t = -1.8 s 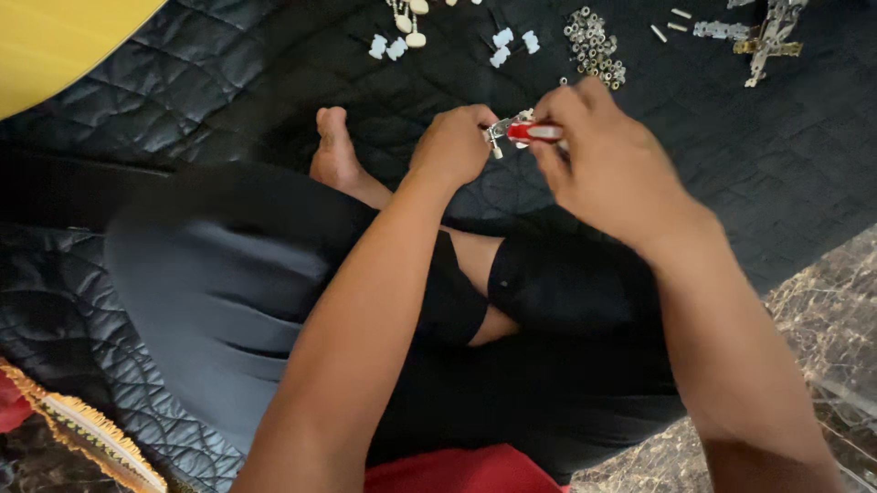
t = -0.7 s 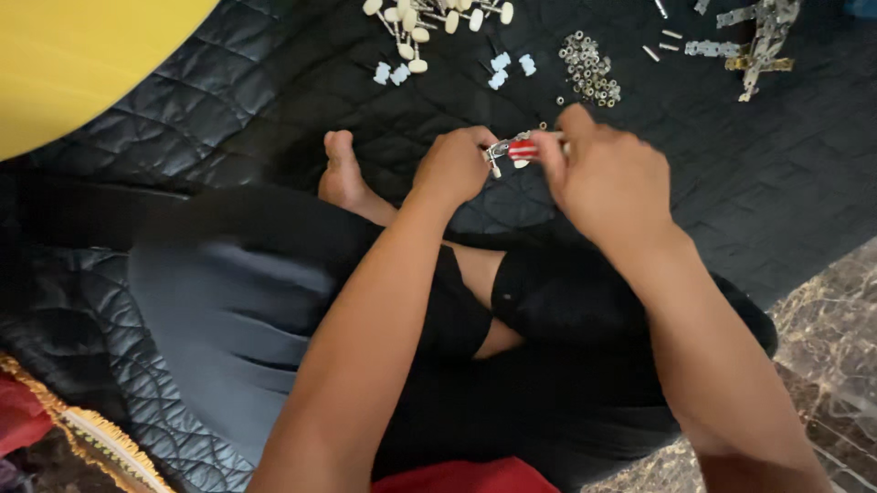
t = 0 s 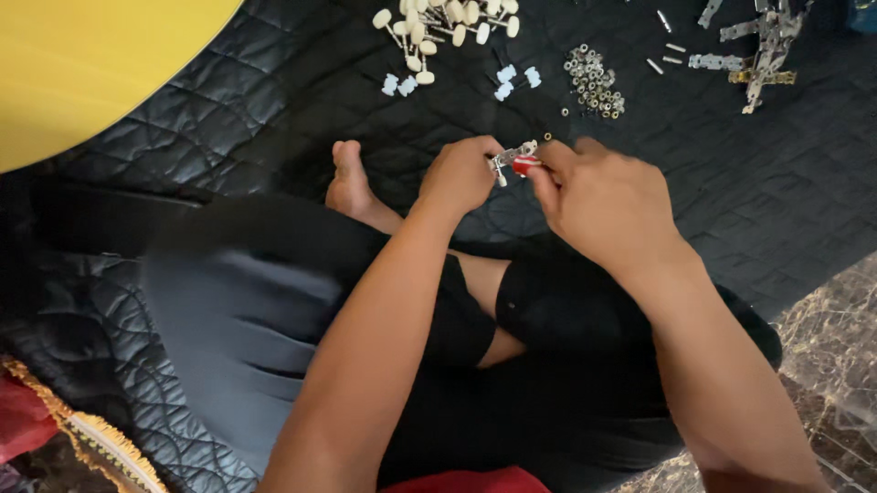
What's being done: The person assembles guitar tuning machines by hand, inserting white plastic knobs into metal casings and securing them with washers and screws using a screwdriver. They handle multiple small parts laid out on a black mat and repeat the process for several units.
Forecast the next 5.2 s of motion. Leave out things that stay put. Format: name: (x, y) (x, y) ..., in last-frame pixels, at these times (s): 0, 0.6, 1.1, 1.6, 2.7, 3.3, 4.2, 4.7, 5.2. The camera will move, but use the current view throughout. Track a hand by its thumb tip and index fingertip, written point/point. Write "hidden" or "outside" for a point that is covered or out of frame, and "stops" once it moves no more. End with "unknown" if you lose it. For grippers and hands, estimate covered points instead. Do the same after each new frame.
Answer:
American-flag handled screwdriver: (528, 164) (524, 174) (515, 169) hidden (515, 172) (520, 167) (613, 155) (610, 164) (607, 172)
metal tuning machine plate with white knobs: (511, 156) (511, 158) (506, 156) (509, 157) (510, 157) (512, 157) (513, 154) (592, 163) (579, 47)
left hand: (494, 175)/(503, 159) (492, 176)/(505, 161) (487, 179)/(500, 161) (486, 175)/(502, 160) (489, 174)/(501, 164) (489, 172)/(503, 163) (490, 172)/(493, 159) (558, 184)/(556, 170) (543, 91)/(547, 101)
right hand: (539, 173)/(548, 161) (530, 193)/(536, 172) (539, 183)/(538, 173) (536, 185)/(535, 176) (522, 186)/(533, 174) (523, 182)/(535, 167) (608, 181)/(614, 153) (620, 172)/(620, 145) (622, 114)/(635, 96)

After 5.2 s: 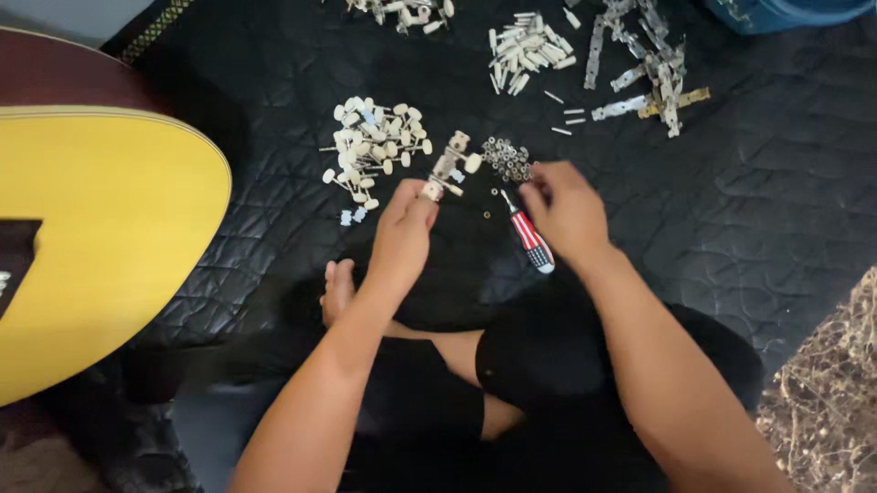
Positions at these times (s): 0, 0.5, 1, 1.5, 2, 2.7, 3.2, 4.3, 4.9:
metal tuning machine plate with white knobs: (445, 166) (438, 146) (436, 150) (432, 152) (427, 149) (421, 142) (382, 122) (378, 98) (499, 159)
left hand: (428, 204)/(439, 208) (421, 193)/(437, 183) (415, 192)/(435, 184) (407, 186)/(426, 187) (399, 183)/(422, 182) (398, 178)/(416, 176) (367, 167)/(383, 167) (387, 161)/(400, 129) (476, 214)/(481, 201)
right hand: (524, 189)/(531, 171) (486, 217)/(490, 218) (511, 184)/(509, 179) (511, 188)/(506, 179) (516, 214)/(510, 182) (523, 205)/(536, 176) (520, 205)/(531, 171) (472, 173)/(466, 158) (518, 221)/(523, 201)

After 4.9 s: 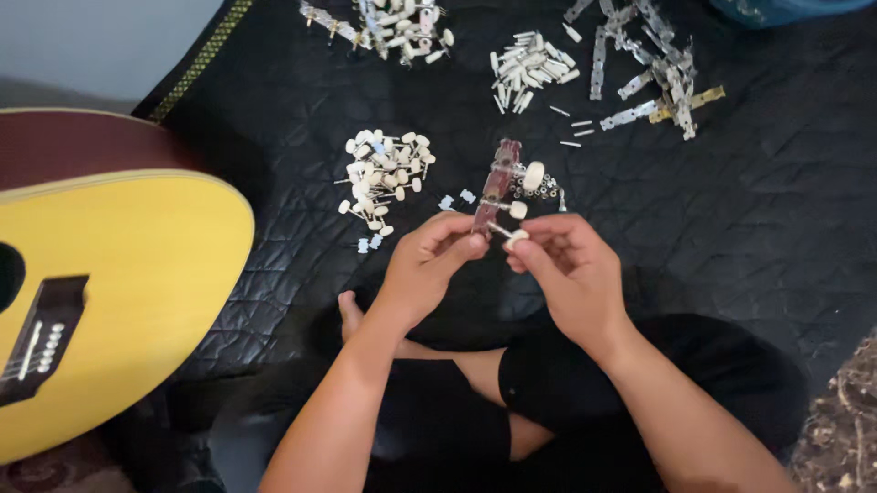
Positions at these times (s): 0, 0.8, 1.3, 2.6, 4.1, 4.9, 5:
metal tuning machine plate with white knobs: (497, 185) (512, 202) (520, 218) (489, 183) (422, 141) (526, 217) (524, 215)
white tuning knob with worm shaft: (513, 238) (504, 249) (506, 261) (502, 231) (507, 246) (512, 250) (516, 250)
left hand: (479, 240)/(483, 226) (483, 250)/(486, 233) (487, 260)/(491, 241) (471, 239)/(472, 219) (403, 206)/(409, 184) (490, 254)/(496, 232) (488, 254)/(494, 233)
right hand: (520, 246)/(524, 224) (509, 253)/(511, 239) (504, 261)/(518, 253) (509, 239)/(511, 224) (510, 253)/(512, 233) (511, 259)/(522, 247) (513, 257)/(524, 247)

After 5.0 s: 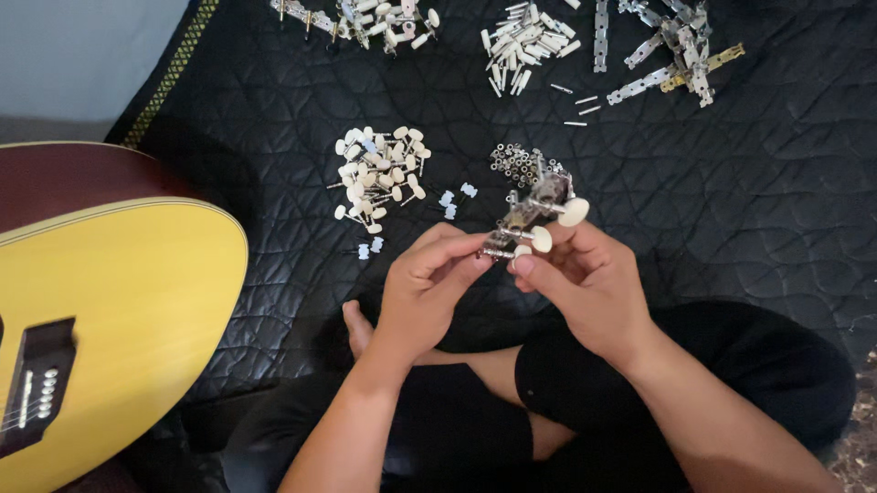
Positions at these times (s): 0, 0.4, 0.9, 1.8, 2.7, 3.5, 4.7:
metal tuning machine plate with white knobs: (526, 215) (523, 214) (525, 217) (529, 217) (509, 194) (353, 142) (401, 158)
white tuning knob with worm shaft: (519, 253) (514, 256) (515, 257) (511, 267) (508, 247) (388, 194) (416, 220)
left hand: (490, 261)/(494, 237) (485, 259)/(487, 235) (484, 259)/(486, 234) (494, 273)/(490, 245) (495, 260)/(489, 234) (362, 189)/(363, 184) (391, 198)/(406, 190)
right hand: (517, 261)/(528, 248) (516, 264)/(525, 249) (515, 265)/(520, 249) (511, 267)/(522, 257) (504, 257)/(509, 240) (547, 192)/(556, 164) (557, 174)/(562, 147)

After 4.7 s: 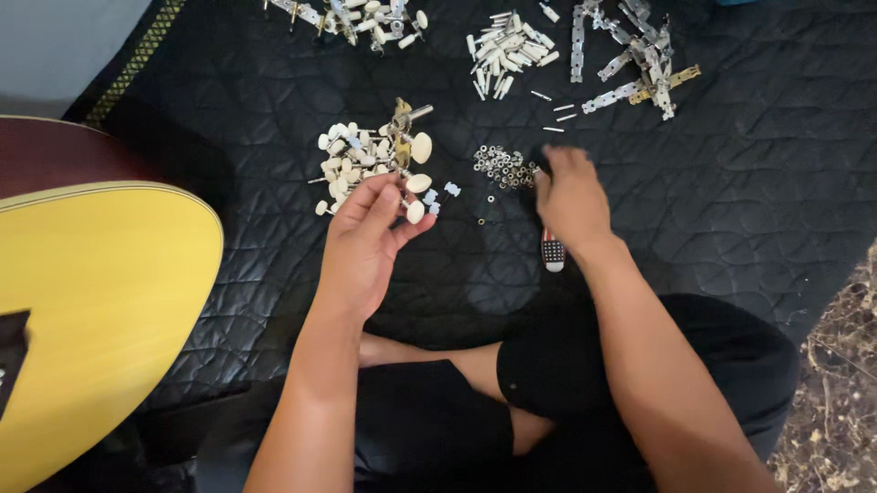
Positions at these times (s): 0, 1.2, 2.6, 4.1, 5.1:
American-flag handled screwdriver: (552, 246) (552, 246) (552, 246) (546, 234) (580, 213)
metal tuning machine plate with white knobs: (401, 148) (390, 145) (422, 171) (459, 205) (473, 249)
white tuning knob with worm shaft: (414, 211) (404, 204) (434, 235) (444, 252) (452, 278)
small metal string post: (554, 129) (552, 129) (460, 223) hidden hidden
left hand: (391, 188)/(404, 180) (380, 184)/(394, 176) (413, 210)/(425, 189) (429, 230)/(438, 223) (449, 261)/(455, 259)
right hand: (540, 175)/(544, 150) (565, 127)/(569, 120) (474, 236)/(477, 220) (525, 221)/(540, 205) (491, 213)/(489, 204)

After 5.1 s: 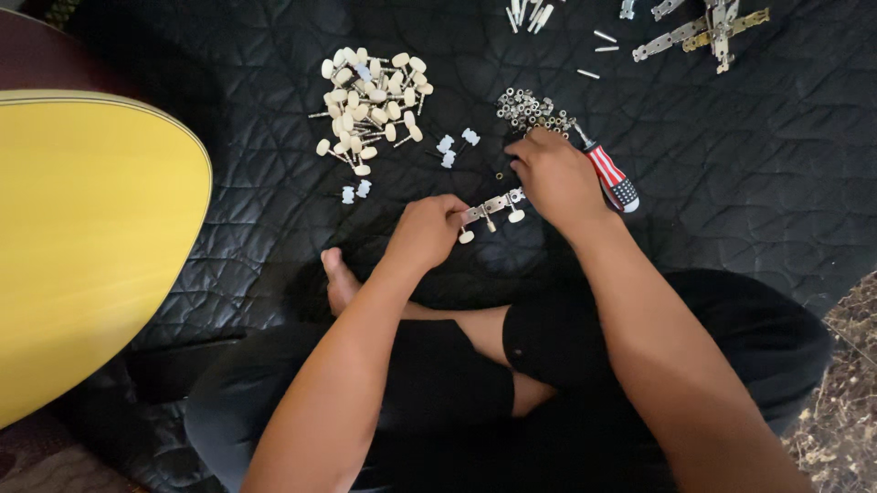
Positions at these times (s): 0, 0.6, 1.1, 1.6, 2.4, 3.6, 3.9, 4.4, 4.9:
metal tuning machine plate with white knobs: (492, 205) (492, 206) (493, 205) (493, 205) (488, 207) (462, 224) (460, 226) (460, 224) (472, 217)
small metal gear ring: hidden hidden hidden (513, 125) hidden hidden hidden (461, 219) (462, 221)
left hand: (465, 216)/(470, 215) (463, 216)/(468, 215) (461, 215)/(468, 211) (463, 215)/(467, 213) (464, 218)/(471, 210) (451, 232)/(460, 223) (447, 229)/(461, 225) (450, 225)/(459, 221) (452, 223)/(459, 219)
right hand: (515, 166)/(513, 156) (519, 141)/(514, 129) (520, 142)/(514, 130) (518, 134)/(509, 123) (498, 175)/(497, 168) (474, 212)/(474, 225) (477, 219)/(478, 230) (472, 219)/(464, 214) (470, 211)/(467, 204)

